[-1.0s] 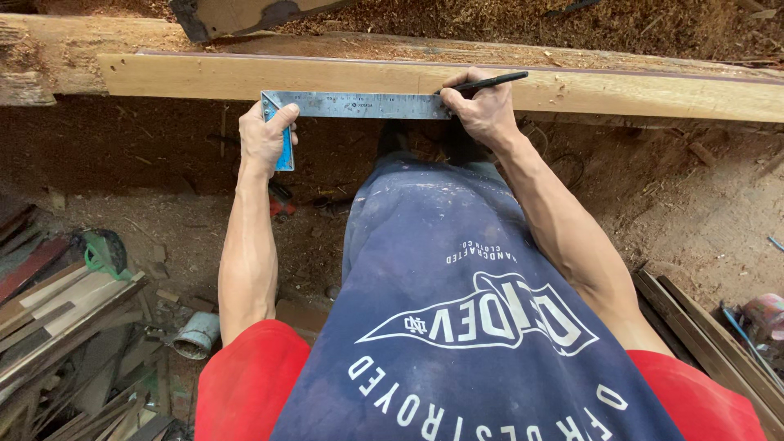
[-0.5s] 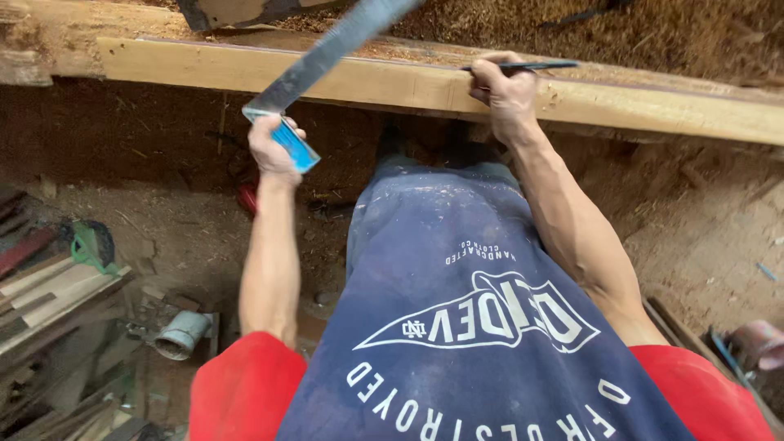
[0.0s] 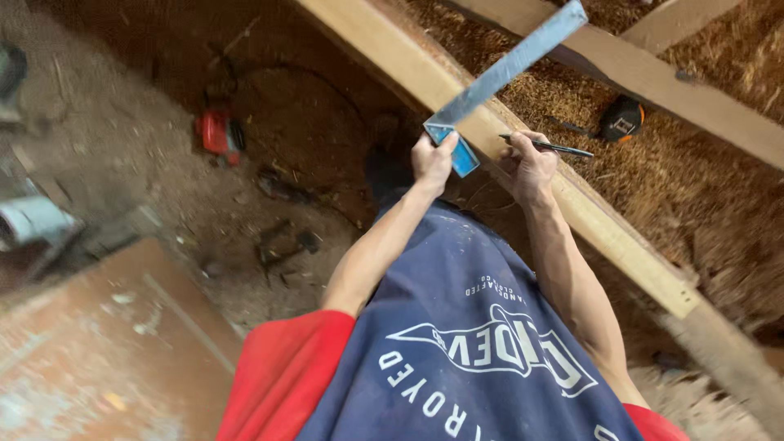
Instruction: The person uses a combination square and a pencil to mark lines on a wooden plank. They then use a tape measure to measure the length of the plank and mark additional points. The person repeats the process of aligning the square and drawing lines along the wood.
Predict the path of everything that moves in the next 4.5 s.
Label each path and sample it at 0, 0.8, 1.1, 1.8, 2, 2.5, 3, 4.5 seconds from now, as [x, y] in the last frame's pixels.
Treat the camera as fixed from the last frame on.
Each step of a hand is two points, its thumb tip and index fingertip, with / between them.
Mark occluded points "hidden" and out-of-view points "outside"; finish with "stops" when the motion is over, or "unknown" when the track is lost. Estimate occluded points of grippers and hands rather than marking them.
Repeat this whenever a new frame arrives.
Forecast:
steel try square with blue handle: [488, 83] [484, 69] [484, 66] [493, 60] [493, 59] [473, 70] [648, 243] [526, 333]
black marking pencil: [546, 146] [543, 138] [545, 136] [487, 86] [475, 73] [408, 129] hidden [517, 352]
short light-brown wooden plank: [680, 20] [680, 20] [680, 20] [680, 20] [680, 20] [680, 20] [680, 20] outside
left hand: [453, 135]/[448, 134] [460, 121]/[455, 131] [460, 120]/[455, 136] [459, 126]/[453, 138] [457, 129]/[449, 138] [449, 129]/[450, 129] [573, 208]/[593, 192] [758, 24]/outside
right hand: [516, 136]/[519, 135] [511, 131]/[516, 128] [510, 131]/[515, 127] [466, 93]/[466, 95] [450, 88]/[454, 92] [405, 137]/[418, 136] [671, 236]/[660, 246] [501, 329]/[494, 332]

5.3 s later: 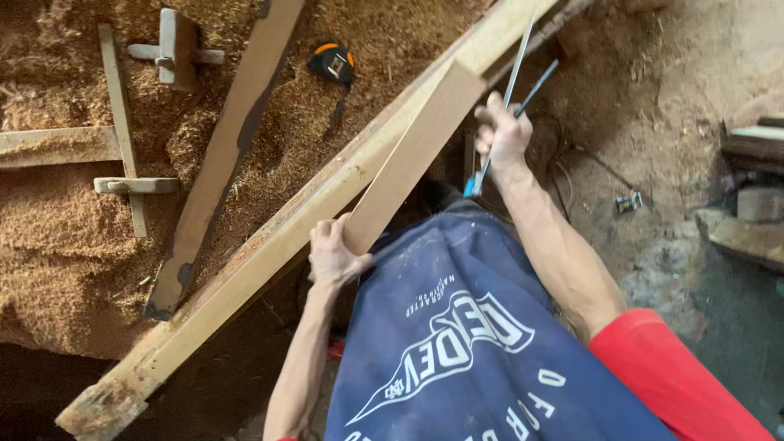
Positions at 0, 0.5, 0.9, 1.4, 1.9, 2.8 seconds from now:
steel try square with blue handle: [506, 98] [526, 95] [502, 97] [470, 110] [476, 107] [484, 226]
black marking pencil: [530, 96] [556, 71] [506, 75] [469, 97] [480, 94] [521, 185]
short light-brown wooden plank: [402, 165] [380, 164] [378, 181] [376, 198] [371, 197] [316, 180]
left hand: [366, 253]/[347, 212] [347, 238]/[324, 194] [359, 233]/[336, 194] [354, 244]/[333, 207] [361, 242]/[330, 203] [399, 232]/[378, 190]
right hand: [493, 95]/[503, 112] [508, 95]/[531, 102] [495, 105]/[495, 95] [487, 127]/[490, 113] [485, 126]/[483, 112] [507, 187]/[502, 191]

